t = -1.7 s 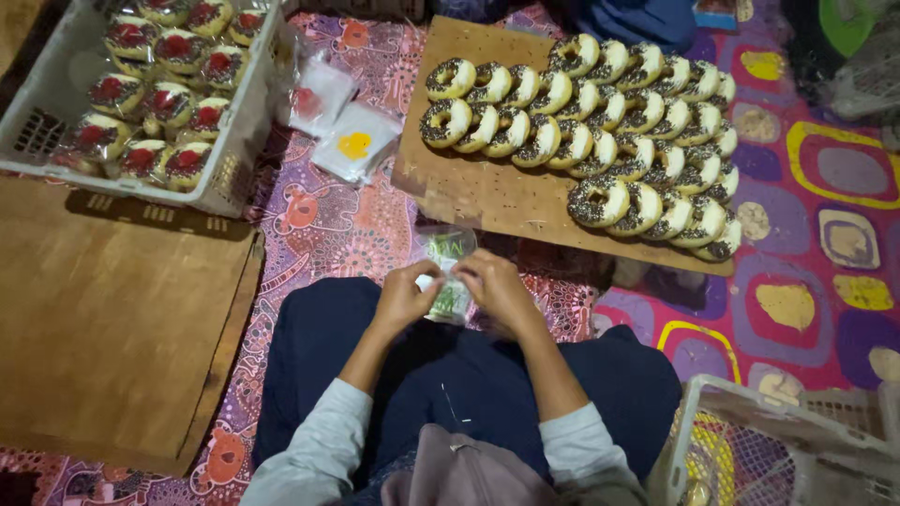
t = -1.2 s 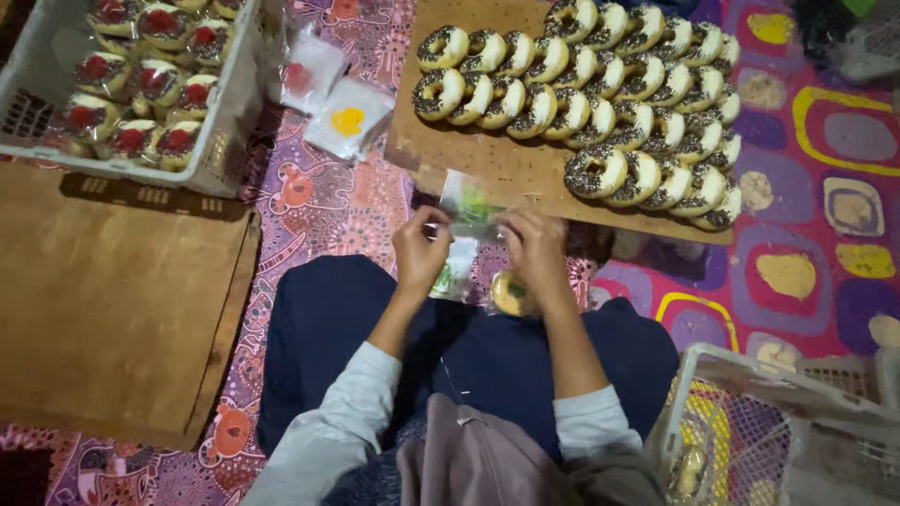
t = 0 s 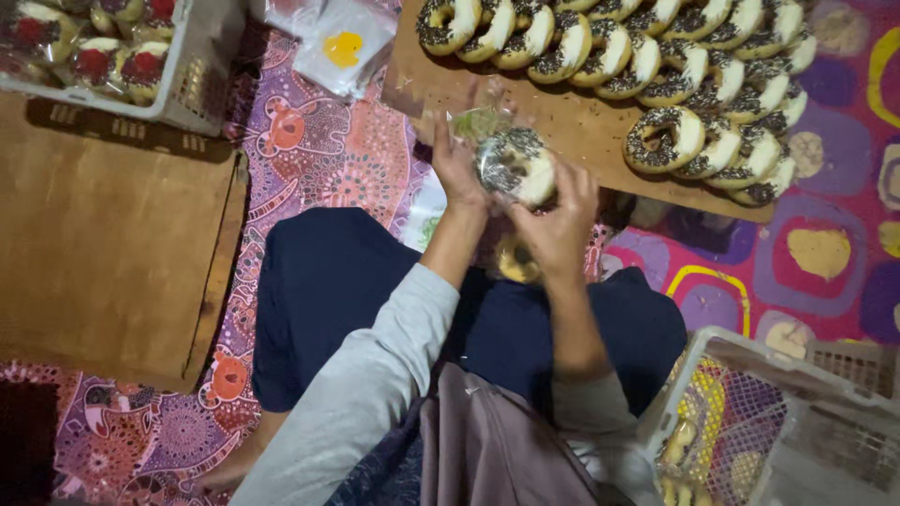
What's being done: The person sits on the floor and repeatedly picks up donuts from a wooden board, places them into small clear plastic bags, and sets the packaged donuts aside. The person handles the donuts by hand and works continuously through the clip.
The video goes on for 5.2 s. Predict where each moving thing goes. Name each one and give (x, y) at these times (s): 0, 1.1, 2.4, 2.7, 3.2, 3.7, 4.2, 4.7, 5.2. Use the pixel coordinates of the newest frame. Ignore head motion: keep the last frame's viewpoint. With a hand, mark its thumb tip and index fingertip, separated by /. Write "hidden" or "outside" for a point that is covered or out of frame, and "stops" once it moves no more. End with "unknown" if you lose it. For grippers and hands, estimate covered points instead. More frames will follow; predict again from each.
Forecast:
sprinkled half-white donut: (515, 166) (335, 311) (308, 250) (346, 274) (547, 250) (530, 257) (817, 454) hidden hidden
clear bag with green logo: (482, 134) (331, 299) (305, 254) (346, 275) (545, 251) (530, 257) (809, 445) hidden hidden
clear bag with green logo: hidden hidden hidden hidden hidden hidden hidden (447, 237) (429, 218)
left hand: (434, 116)/(477, 98) (304, 272)/(312, 261) (283, 286)/(287, 299) (316, 304)/(317, 315) (497, 244)/(484, 228) (520, 243)/(502, 233) (557, 284)/(552, 248) (446, 223)/(443, 211) (425, 217)/(402, 179)
right hand: (502, 202)/(548, 160) (327, 295)/(326, 285) (347, 244)/(359, 253) (393, 256)/(407, 268) (558, 244)/(553, 235) (576, 236)/(537, 238) (798, 447)/(853, 441) (700, 352)/(688, 347) (441, 216)/(444, 210)

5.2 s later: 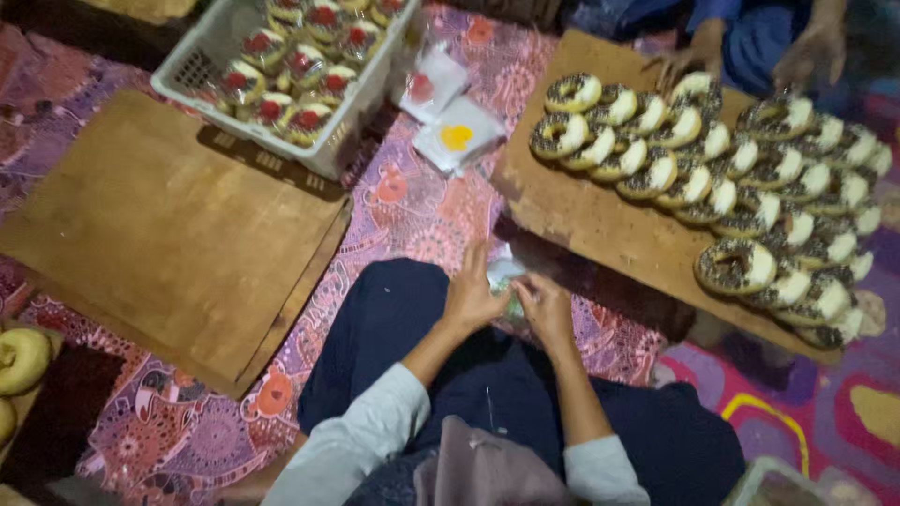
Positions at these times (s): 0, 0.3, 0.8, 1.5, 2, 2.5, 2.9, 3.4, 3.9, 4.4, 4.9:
sprinkled half-white donut: (558, 136) (558, 136) (558, 136) (490, 196) (485, 200) (400, 333) (407, 324) (428, 288) (410, 300) (501, 309) (589, 331)
clear bag with green logo: (506, 284) (513, 284) (488, 199) (477, 183) (500, 208) (405, 318) (410, 315) (427, 280) (411, 297) (500, 309) (589, 331)
left hand: (506, 281)/(492, 245) (504, 265)/(505, 245) (458, 179)/(454, 166) (420, 167)/(453, 144) (504, 257)/(498, 243) (377, 291)/(386, 286) (389, 294)/(390, 284) (412, 299)/(400, 282) (374, 306)/(375, 313) (483, 309)/(479, 305) (513, 275)/(511, 272)
right hand: (515, 284)/(518, 280) (524, 293)/(523, 271) (553, 180)/(579, 172) (482, 226)/(514, 179) (488, 229)/(508, 187) (405, 307)/(416, 306) (398, 303)/(380, 274) (439, 304)/(437, 279) (446, 291)/(444, 297) (515, 302)/(524, 291) (554, 274)/(577, 275)

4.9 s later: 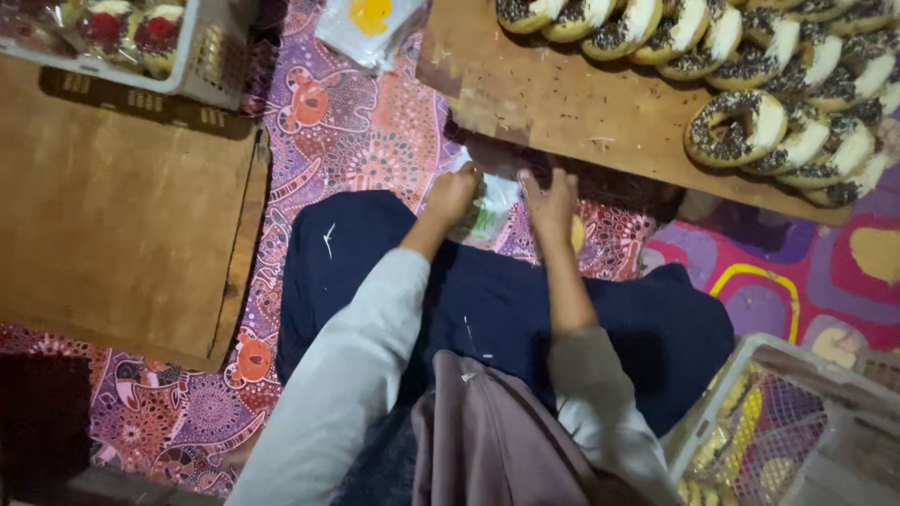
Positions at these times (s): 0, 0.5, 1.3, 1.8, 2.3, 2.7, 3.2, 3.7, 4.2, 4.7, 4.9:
sprinkled half-white donut: (529, 8) (529, 8) outside (425, 126) (420, 165) (337, 322) (346, 321) (368, 304) (347, 280) (547, 233) (562, 237)
clear bag with green logo: (485, 207) (462, 196) (387, 82) (404, 96) (418, 180) (329, 315) (346, 314) (362, 300) (346, 283) (547, 233) (562, 238)
left hand: (476, 191)/(474, 186) (438, 161)/(435, 150) (327, 57)/(365, 37) (338, 82)/(378, 38) (462, 230)/(457, 213) (314, 282)/(322, 274) (321, 291)/(328, 281) (316, 276)/(345, 270) (320, 292)/(319, 308) (466, 197)/(468, 189) (467, 204)/(469, 197)
right hand: (521, 182)/(548, 178) (482, 200)/(482, 178) (499, 34)/outside (424, 163)/(468, 100) (433, 183)/(457, 137) (346, 300)/(353, 289) (401, 229)/(388, 203) (395, 267)/(374, 268) (382, 268)/(395, 273) (549, 229)/(596, 210) (514, 200)/(553, 181)

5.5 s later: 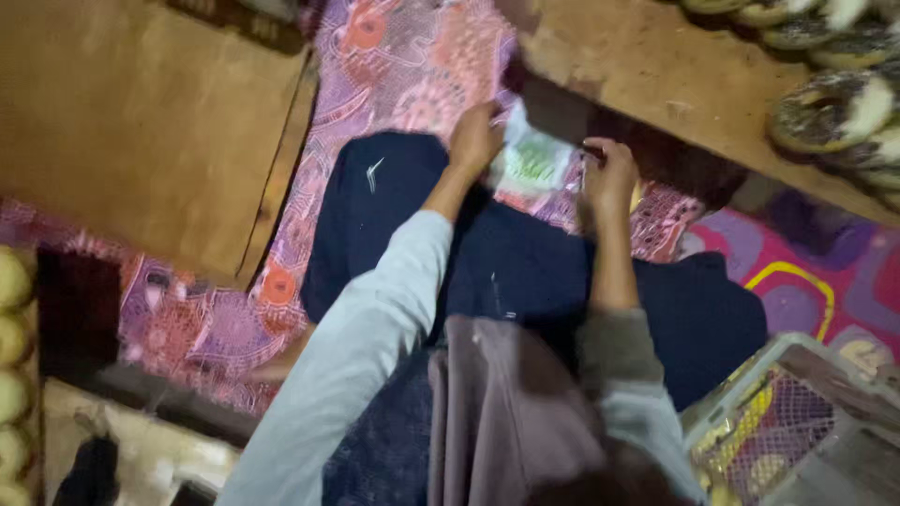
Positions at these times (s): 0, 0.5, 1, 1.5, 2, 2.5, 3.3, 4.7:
sprinkled half-white donut: outside outside outside outside outside (601, 14) (471, 167) (415, 257)
clear bag with green logo: (534, 155) (545, 163) (549, 162) (606, 89) (541, 10) (569, 6) (473, 166) (419, 240)
left hand: (501, 135)/(493, 124) (538, 159)/(540, 159) (540, 139)/(537, 130) (599, 133)/(596, 108) outside outside (464, 195)/(471, 183) (383, 211)/(399, 212)
right hand: (590, 157)/(593, 143) (574, 144)/(599, 152) (569, 139)/(567, 129) (603, 137)/(626, 66) outside (563, 63)/outside (496, 186)/(495, 143) (449, 202)/(422, 201)

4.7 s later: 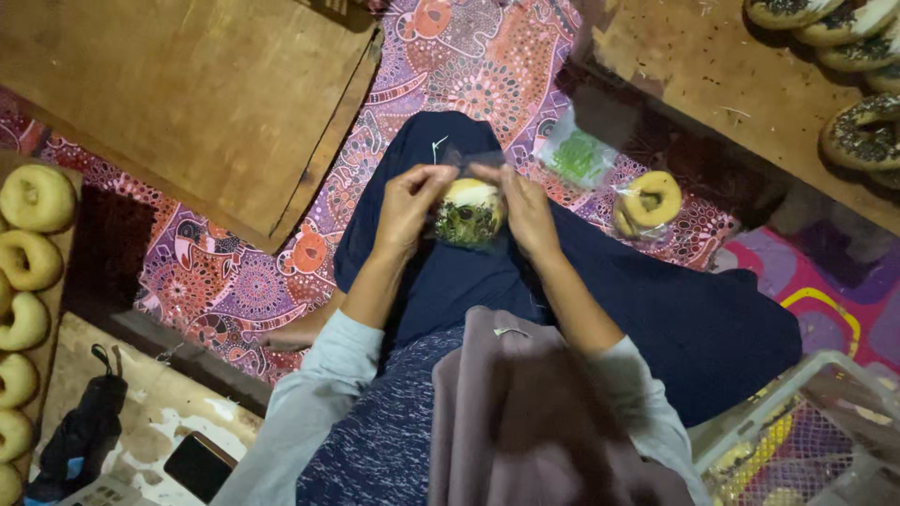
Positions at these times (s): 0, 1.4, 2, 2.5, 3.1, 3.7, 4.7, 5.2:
sprinkled half-white donut: (470, 212) (664, 200) (894, 468) hidden hidden hidden hidden hidden
clear bag with green logo: (470, 202) (641, 196) (866, 456) hidden hidden hidden hidden hidden
clear bag with green logo: hidden hidden hidden hidden (579, 158) (588, 157) (572, 108) (577, 146)
left hand: (440, 167)/(453, 172) (631, 194)/(619, 186) (735, 319)/(737, 280) (574, 74)/(568, 70) (577, 134)/(574, 130) (601, 119)/(593, 100) (549, 72)/(547, 61) (560, 75)/(565, 57)
right hand: (505, 165)/(477, 165) (679, 171)/(679, 164) (856, 453)/outside (833, 321)/(899, 327) (630, 147)/(644, 130) (618, 132)/(625, 122) (571, 96)/(572, 76) (605, 99)/(617, 67)

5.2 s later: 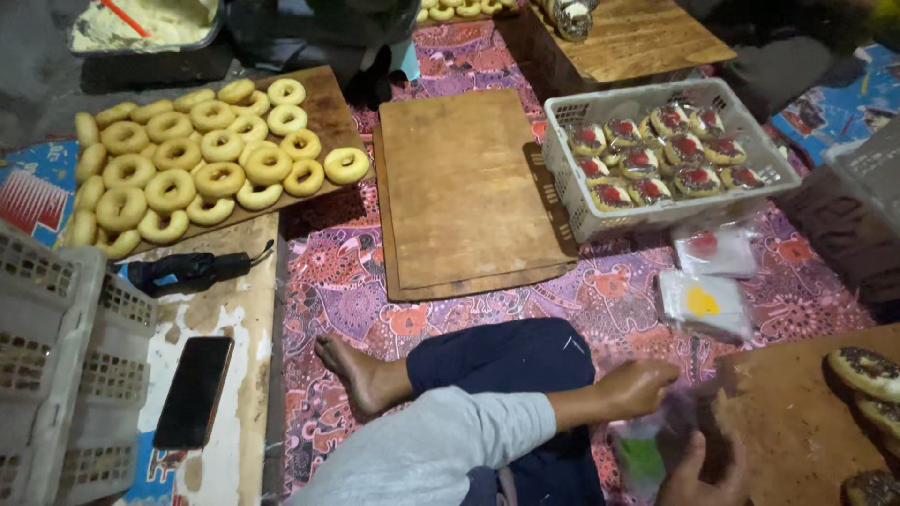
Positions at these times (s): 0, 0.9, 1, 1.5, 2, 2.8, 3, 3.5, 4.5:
sprinkled half-white donut: outside outside outside (889, 439) (807, 390) (793, 421) (795, 430) (798, 475) (656, 411)
clear bag with green logo: (641, 447) (723, 437) (724, 412) (707, 356) (711, 366) (745, 405) (745, 414) (746, 456) (583, 418)
left hand: (662, 391)/(673, 384) (719, 409)/(730, 404) (720, 369)/(735, 373) (677, 318)/(710, 324) (681, 335)/(728, 343) (703, 431)/(712, 423) (711, 430)/(706, 382) (640, 358)/(636, 342) (579, 393)/(590, 397)
right hand: (687, 430)/(708, 419) (727, 474)/(728, 471) (819, 492)/outside (786, 476)/(857, 482) (688, 422)/(763, 428) (710, 448)/(780, 448) (709, 453)/(780, 457) (705, 488)/(775, 502) (591, 420)/(595, 410)

